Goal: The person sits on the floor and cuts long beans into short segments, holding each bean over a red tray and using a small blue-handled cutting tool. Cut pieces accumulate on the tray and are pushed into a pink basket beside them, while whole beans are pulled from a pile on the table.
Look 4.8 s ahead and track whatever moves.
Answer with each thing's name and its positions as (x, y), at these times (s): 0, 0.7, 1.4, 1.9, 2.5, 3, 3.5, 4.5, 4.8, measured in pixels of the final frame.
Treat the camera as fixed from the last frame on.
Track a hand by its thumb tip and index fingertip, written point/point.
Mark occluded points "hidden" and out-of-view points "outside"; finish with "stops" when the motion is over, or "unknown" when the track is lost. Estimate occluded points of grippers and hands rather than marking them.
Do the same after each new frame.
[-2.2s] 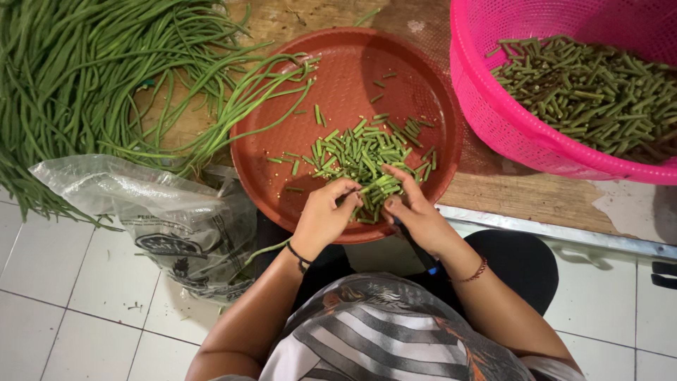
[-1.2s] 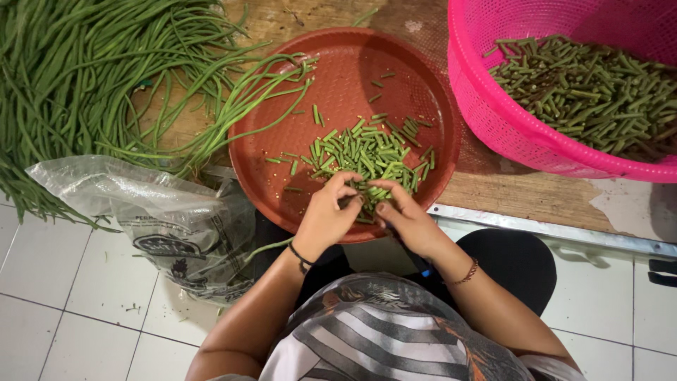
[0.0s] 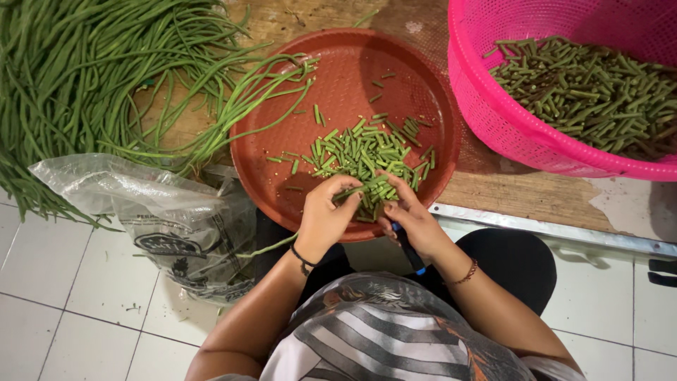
small knife with black and blue handle: (403, 239) (398, 248) (403, 234) (401, 242) (434, 181) (425, 220) (416, 259) (411, 253) (404, 251)
left hand: (359, 195)/(358, 187) (360, 197)/(358, 189) (363, 195)/(364, 188) (360, 195)/(361, 186) (375, 206)/(381, 194) (368, 199)/(372, 195) (367, 201)/(368, 197) (365, 201)/(367, 193) (371, 206)/(373, 203)
right hand: (385, 208)/(378, 175) (376, 209)/(372, 188) (385, 196)/(384, 168) (380, 204)/(373, 182) (430, 184)/(431, 160) (395, 218)/(394, 176) (384, 213)/(380, 192) (382, 211)/(379, 192) (380, 203)/(378, 189)

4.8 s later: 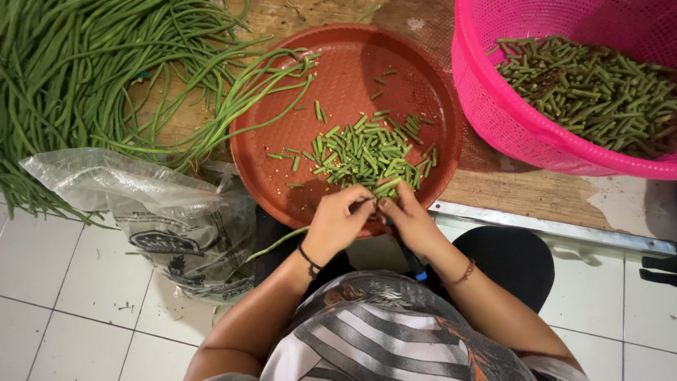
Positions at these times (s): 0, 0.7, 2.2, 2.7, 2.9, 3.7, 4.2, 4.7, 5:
long green bean: (304, 230) (294, 234) (298, 235) (300, 233) (305, 236) (375, 187) (305, 237) (367, 188) (367, 190)
left hand: (371, 204)/(372, 200) (363, 198)/(362, 189) (366, 198)/(367, 193) (365, 199)/(361, 199) (372, 204)/(372, 200) (364, 196)/(366, 194) (371, 205)/(373, 202) (359, 197)/(361, 190) (362, 201)/(360, 195)

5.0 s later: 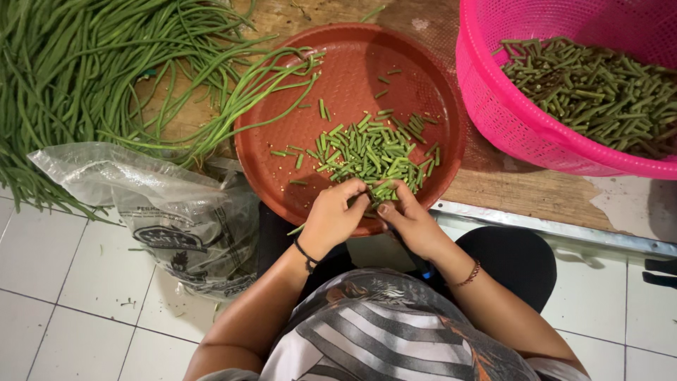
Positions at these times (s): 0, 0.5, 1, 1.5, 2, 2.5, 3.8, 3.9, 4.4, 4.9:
left hand: (365, 200)/(363, 194) (359, 204)/(360, 166) (366, 199)/(369, 193) (365, 197)/(366, 184) (363, 196)/(367, 192) (367, 198)/(366, 197) (357, 201)/(367, 184) (356, 200)/(365, 185) (361, 201)/(367, 198) (358, 197)/(362, 199)
right hand: (380, 207)/(374, 190) (382, 212)/(373, 192) (382, 207)/(375, 188) (381, 211)/(374, 188) (379, 210)/(374, 187) (379, 204)/(379, 191) (379, 209)/(373, 189) (384, 203)/(378, 183) (382, 202)/(380, 190) (379, 211)/(379, 170)

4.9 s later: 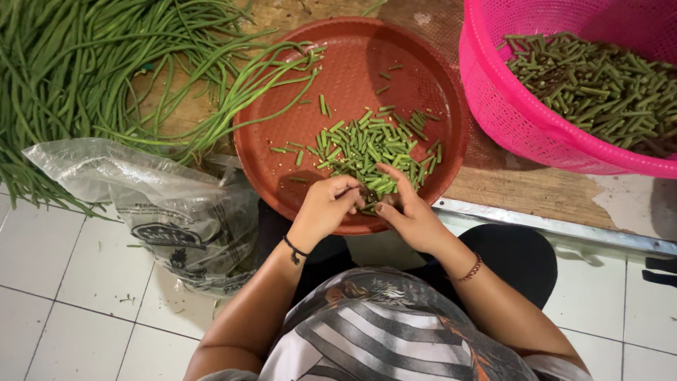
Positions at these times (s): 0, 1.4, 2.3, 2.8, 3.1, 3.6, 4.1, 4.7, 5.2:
small knife with black and blue handle: hidden (409, 213) (444, 199) (368, 220) (347, 211) (345, 194) (295, 150) (326, 159) (410, 229)
long green bean: hidden (247, 87) (371, 195) (354, 234) (327, 237) (270, 223) (260, 204) (265, 193) (360, 169)
left hand: (358, 194)/(362, 196) (255, 101)/(250, 99) (350, 226)/(351, 205) (319, 187)/(331, 168) (316, 161)/(325, 150) (278, 146)/(280, 139) (242, 147)/(243, 140) (257, 152)/(258, 138) (351, 174)/(356, 173)
right hand: (379, 209)/(379, 167) (388, 181)/(379, 165) (458, 151)/(454, 153) (352, 227)/(356, 225) (334, 223)/(328, 208) (282, 151)/(270, 136) (243, 112)/(241, 111) (274, 127)/(258, 110) (367, 187)/(359, 162)

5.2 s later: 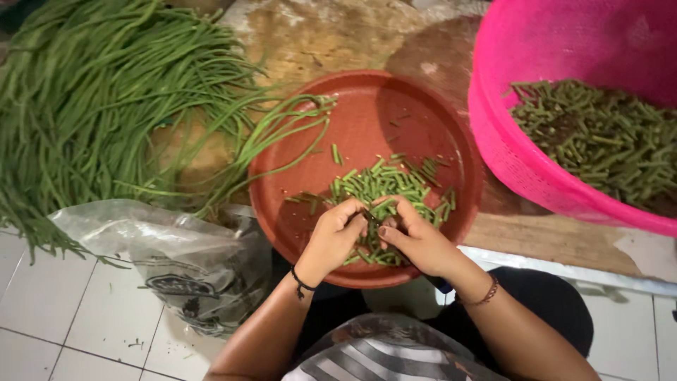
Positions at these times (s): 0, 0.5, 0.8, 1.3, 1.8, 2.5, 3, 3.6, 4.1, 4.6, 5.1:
small knife with black and blue handle: (426, 275) (420, 267) (426, 270) (421, 267) (425, 261) stops
long green bean: (372, 213) (287, 286) (274, 297) (281, 290) (283, 287) (291, 277) (295, 269) (297, 270) (297, 269) (297, 270) (293, 274)
left hand: (364, 218)/(369, 216) (375, 217)/(378, 219) (369, 217)/(373, 190) (372, 214)/(373, 220) (373, 217)/(378, 198) (371, 217)/(377, 195) (376, 214)/(377, 216) stops
right hand: (381, 232)/(372, 206) (387, 217)/(384, 201) (387, 226)/(377, 207) (388, 226)/(384, 205) (391, 221)/(383, 203) (395, 225)/(383, 200) (394, 220)/(387, 200) (396, 221)/(387, 194) (392, 221)/(385, 203) (396, 221)/(388, 192) (390, 221)/(385, 200)

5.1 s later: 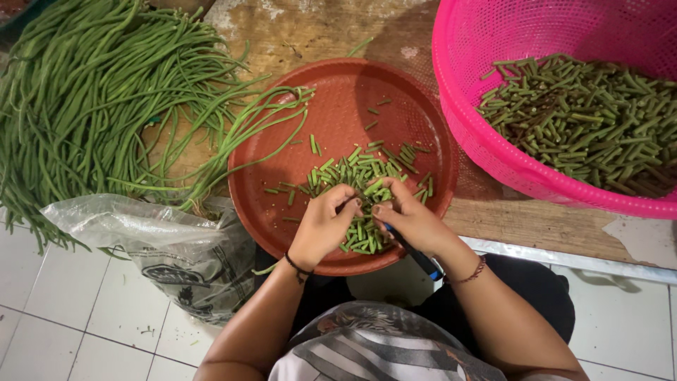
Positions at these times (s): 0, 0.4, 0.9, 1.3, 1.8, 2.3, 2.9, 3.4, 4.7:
long green bean: (278, 264) (284, 260) (278, 262) (283, 261) (356, 197) (360, 197) (360, 194) (365, 196) (373, 195)
right hand: (374, 210)/(370, 190) (379, 206)/(375, 183) (384, 207)/(376, 184) (372, 203)/(369, 195) (381, 198)/(375, 182) (369, 206)/(365, 191) (385, 197)/(375, 180) (373, 207)/(369, 195) (371, 203)/(367, 191)

